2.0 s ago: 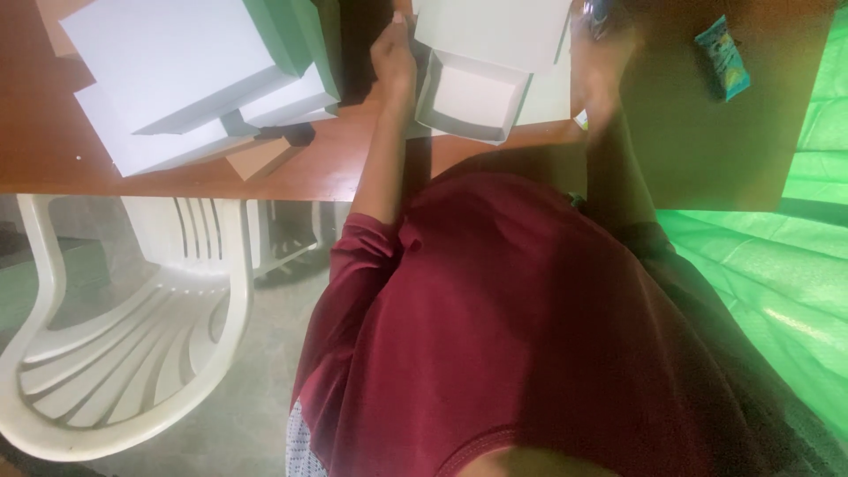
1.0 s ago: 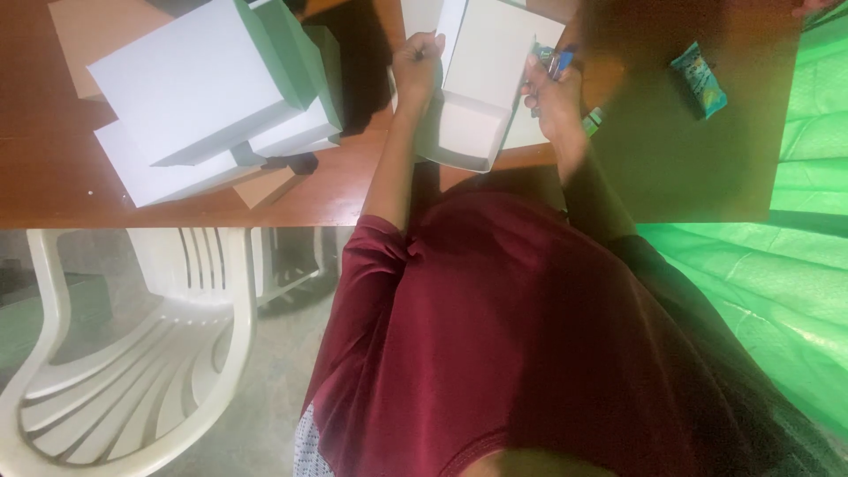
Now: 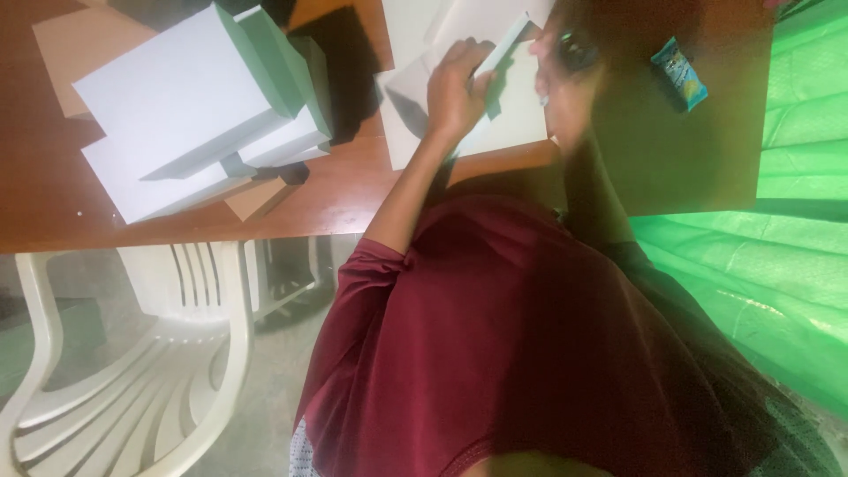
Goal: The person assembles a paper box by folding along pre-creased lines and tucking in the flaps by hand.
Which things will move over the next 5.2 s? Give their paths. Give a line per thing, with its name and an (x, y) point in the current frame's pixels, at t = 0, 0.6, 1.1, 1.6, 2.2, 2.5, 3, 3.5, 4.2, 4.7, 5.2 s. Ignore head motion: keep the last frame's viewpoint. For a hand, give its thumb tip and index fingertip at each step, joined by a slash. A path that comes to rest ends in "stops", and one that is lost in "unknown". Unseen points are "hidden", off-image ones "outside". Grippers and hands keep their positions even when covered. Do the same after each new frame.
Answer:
white paper box with hinged lid: (457, 60) (448, 60) (440, 49) (432, 46) (446, 61) (445, 63) (437, 60) (434, 64) (425, 60) (417, 48) (429, 33)
small blue stapler: (570, 50) (555, 10) outside (525, 4) (536, 0) (534, 7) (531, 25) (532, 21) (514, 75) (508, 68) (497, 74)
left hand: (490, 77)/(494, 52) (463, 65)/(476, 45) (452, 43)/(453, 27) (472, 29)/(470, 14) (480, 41)/(484, 27) (480, 47)/(482, 40) (484, 52)/(486, 44) (483, 53)/(484, 47) (495, 63)/(493, 63) (495, 63)/(497, 57) (479, 62)/(480, 62)
right hand: (539, 49)/(541, 49) (533, 16)/(537, 16) (512, 7)/(518, 6) (535, 21)/(540, 20) (534, 32)/(540, 30) (534, 39)/(540, 35) (522, 54)/(530, 49) (537, 63)/(545, 55) (508, 75)/(520, 61) (507, 77)/(518, 59) (492, 88)/(499, 68)

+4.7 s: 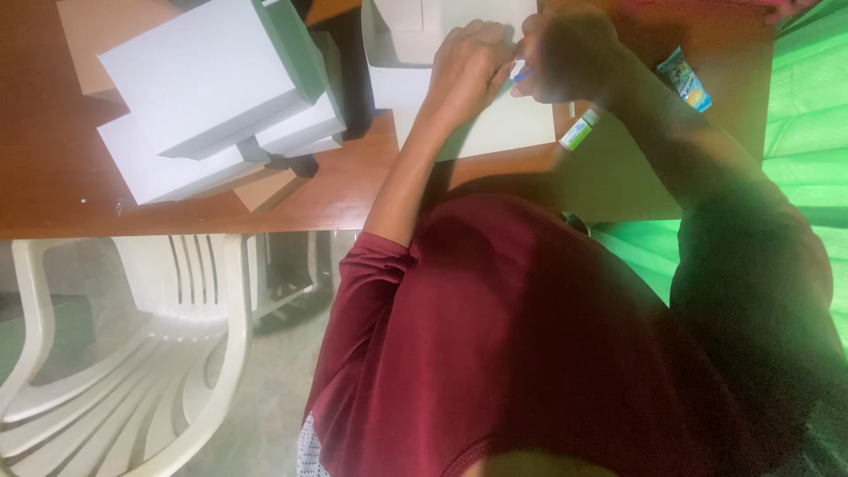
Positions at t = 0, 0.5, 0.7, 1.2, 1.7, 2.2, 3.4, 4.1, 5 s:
white paper box with hinged lid: (432, 48) (443, 33) (438, 25) (441, 70) (473, 68) (475, 89) (506, 100) (511, 97) (498, 103)
small blue stapler: (519, 70) (509, 76) (515, 60) (502, 36) (525, 23) (500, 65) (539, 33) (520, 39) (515, 33)
left hand: (508, 64)/(511, 58) (492, 63)/(493, 63) (493, 56)/(503, 15) (508, 68)/(497, 22) (452, 19)/(449, 38) (436, 21)/(445, 29) (436, 20)/(448, 27) (457, 9)/(459, 9) (471, 25)/outside
right hand: (518, 79)/(530, 62) (503, 89)/(510, 70) (501, 78)/(506, 70) (496, 48)/(493, 54) (505, 57)/(508, 21) (493, 62)/(492, 48) (512, 56)/(515, 42) (495, 63)/(505, 54) (485, 59)/(493, 14)

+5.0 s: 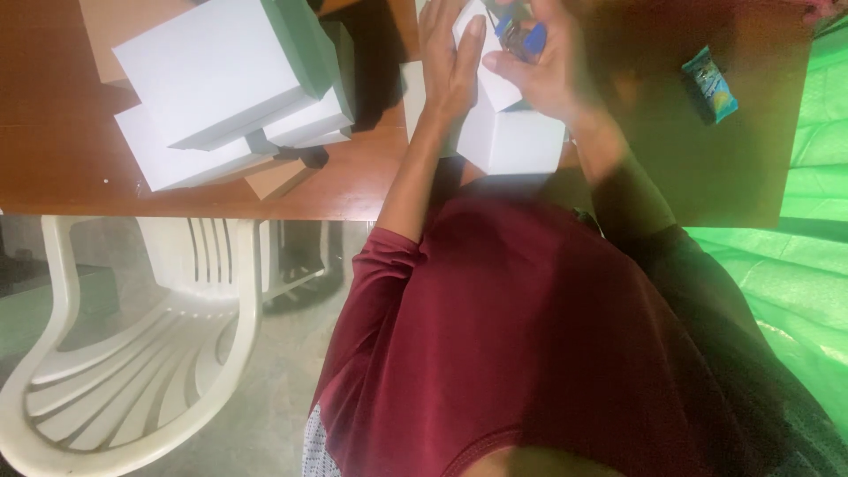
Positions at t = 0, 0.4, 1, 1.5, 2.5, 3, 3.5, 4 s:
small blue stapler: (522, 33) (530, 42) (532, 54) (537, 50) (534, 51) (526, 50) stops
left hand: (478, 23)/outside (482, 30)/(494, 12) (489, 29)/outside (492, 28)/(512, 11) (491, 31)/(510, 23) (497, 31)/(513, 21) (504, 39)/(516, 19) (493, 32)/(512, 15)
right hand: (491, 58)/(500, 13) (491, 59)/(502, 34) (495, 57)/(506, 60) (498, 55)/(511, 57) (501, 65)/(503, 49) (507, 83)/(508, 40) (499, 80)/(511, 56) (501, 69)/(512, 55)

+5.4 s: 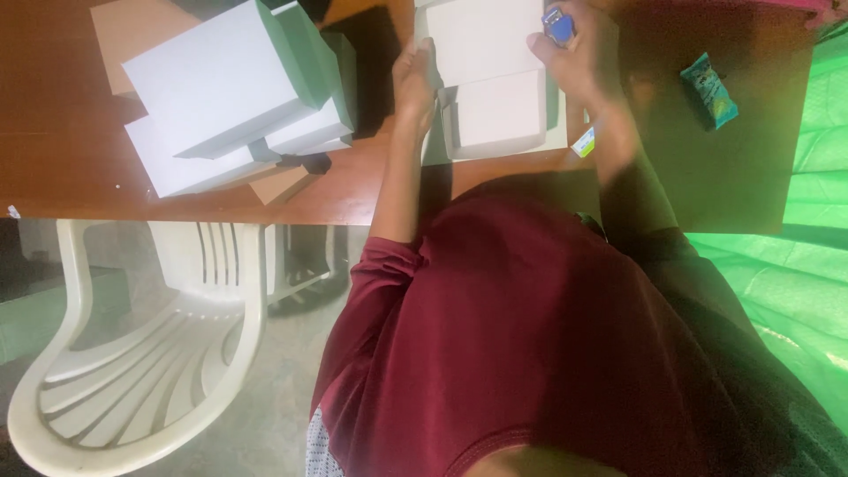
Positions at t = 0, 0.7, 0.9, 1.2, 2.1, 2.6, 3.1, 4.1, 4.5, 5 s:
white paper box with hinged lid: (493, 73) (492, 69) (499, 55) (499, 50) (468, 49) (468, 45) (469, 47) (472, 64) stops
small blue stapler: (558, 24) (565, 20) (586, 24) (569, 60) (531, 105) (529, 105) (529, 105) (529, 105) (529, 105) hidden
left hand: (425, 44)/(440, 37) (440, 41)/(417, 13) (412, 48)/(412, 31) (436, 70)/(418, 53) (443, 88)/(418, 76) (422, 56)/(411, 46) (412, 38)/(408, 18) (421, 64)/(417, 35) (470, 104)/(451, 56) (448, 98)/(418, 56)
right hand: (535, 42)/(548, 23) (533, 30)/(543, 23) (557, 21)/(564, 24) (550, 36)/(551, 38) (531, 102)/(539, 88) outside/(511, 10) (513, 34)/(505, 8) (534, 46)/(512, 18) (524, 68)/(516, 28) (508, 97)/(511, 43)

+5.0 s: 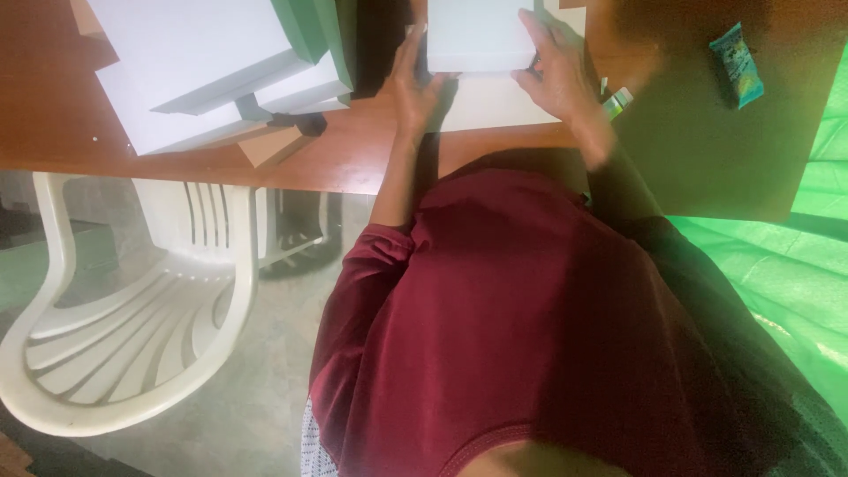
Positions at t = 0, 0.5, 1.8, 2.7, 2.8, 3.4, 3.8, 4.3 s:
left hand: (453, 71)/(423, 22) (444, 65)/(433, 50) (443, 60)/(435, 42) (437, 62)/(436, 49) (438, 62)/(436, 49) (439, 62)/(431, 45) (441, 62)/(430, 44) (485, 74)/(474, 19)

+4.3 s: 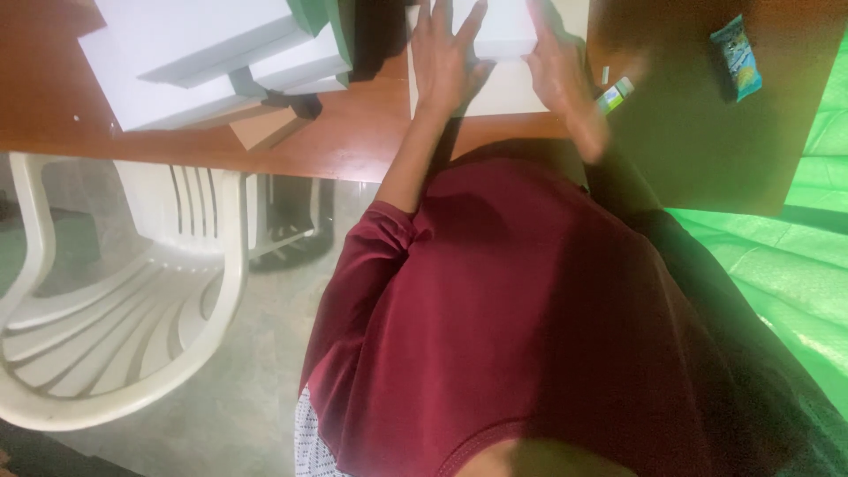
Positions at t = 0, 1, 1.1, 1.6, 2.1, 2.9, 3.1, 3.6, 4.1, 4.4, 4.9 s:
white paper box with hinged lid: (488, 24) (479, 23) (480, 23) (484, 24) (485, 32) (490, 15) (491, 13) (485, 22) outside outside outside
small blue stapler: hidden (569, 70) (569, 70) (569, 70) (569, 70) (569, 70) (569, 70) (569, 70) (558, 62) (551, 57) (540, 50)
left hand: (488, 60)/(480, 2) (462, 57)/(429, 12) (458, 55)/(424, 19) (452, 57)/(437, 26) (443, 45)/(436, 25) (466, 21)/outside (465, 20)/outside (461, 22)/outside (462, 5)/outside outside outside
right hand: (525, 53)/outside (496, 61)/(494, 7) (497, 57)/(495, 7) (501, 54)/(495, 9) (504, 57)/(497, 15) (477, 58)/outside (478, 59)/outside (474, 57)/outside outside (515, 2)/outside (528, 59)/(538, 33)

